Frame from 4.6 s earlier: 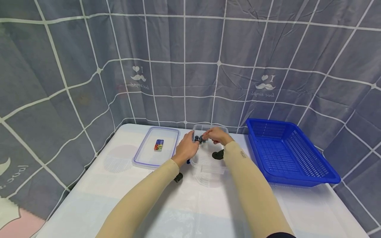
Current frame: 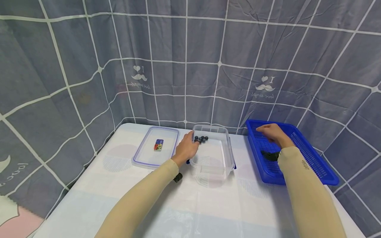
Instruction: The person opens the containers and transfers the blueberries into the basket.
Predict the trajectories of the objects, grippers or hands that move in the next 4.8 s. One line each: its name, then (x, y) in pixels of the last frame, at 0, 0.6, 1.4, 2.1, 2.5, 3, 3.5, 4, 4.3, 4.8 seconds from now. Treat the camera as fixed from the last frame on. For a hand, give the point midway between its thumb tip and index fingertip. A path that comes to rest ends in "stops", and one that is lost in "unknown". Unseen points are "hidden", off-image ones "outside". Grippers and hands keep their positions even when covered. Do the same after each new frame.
right hand: (256, 130) (243, 125) (221, 123) (205, 129) (200, 133) (198, 139) (196, 142) (196, 145) stops

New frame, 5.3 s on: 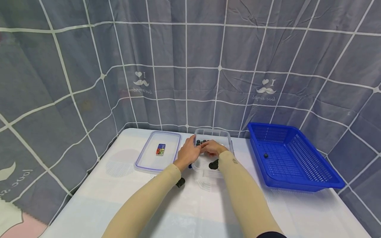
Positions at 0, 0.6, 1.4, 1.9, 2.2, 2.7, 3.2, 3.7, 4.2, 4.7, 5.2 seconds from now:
blueberry: hidden hidden hidden (203, 143) (206, 140) (213, 135) (227, 130) (250, 130) (257, 139) (264, 148) (271, 157)
right hand: (196, 151) (197, 151) (197, 148) (201, 144) (204, 140) (211, 134) (225, 129) (247, 129) (268, 139) (274, 148) (272, 144)

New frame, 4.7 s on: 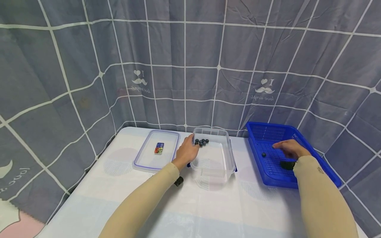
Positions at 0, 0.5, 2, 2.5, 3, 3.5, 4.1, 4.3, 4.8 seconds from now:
blueberry: (262, 147) (269, 156) stops
right hand: (272, 147) (270, 144) (221, 127) (209, 129) (205, 129) (204, 134) (207, 137) (207, 138) (205, 141)

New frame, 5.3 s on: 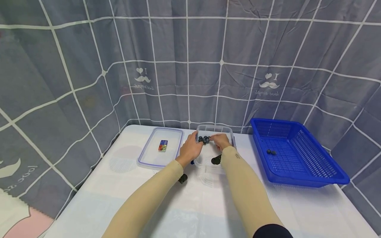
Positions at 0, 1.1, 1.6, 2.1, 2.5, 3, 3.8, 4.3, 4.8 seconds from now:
blueberry: (210, 138) (208, 140) (207, 142) (207, 143) (208, 142) (207, 138) (214, 129) (225, 125) (241, 124)
right hand: (208, 138) (207, 141) (207, 143) (207, 144) (207, 143) (206, 138) (212, 128) (224, 125) (241, 125)

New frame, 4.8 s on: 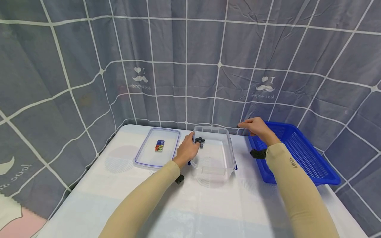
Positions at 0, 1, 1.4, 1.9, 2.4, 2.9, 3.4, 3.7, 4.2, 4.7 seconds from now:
blueberry: (238, 126) (267, 141) (273, 148) hidden hidden hidden (281, 171) stops
right hand: (237, 126) (270, 143) (277, 150) (269, 147) (248, 130) (228, 128) (212, 131) (206, 132) (200, 132) (201, 136)

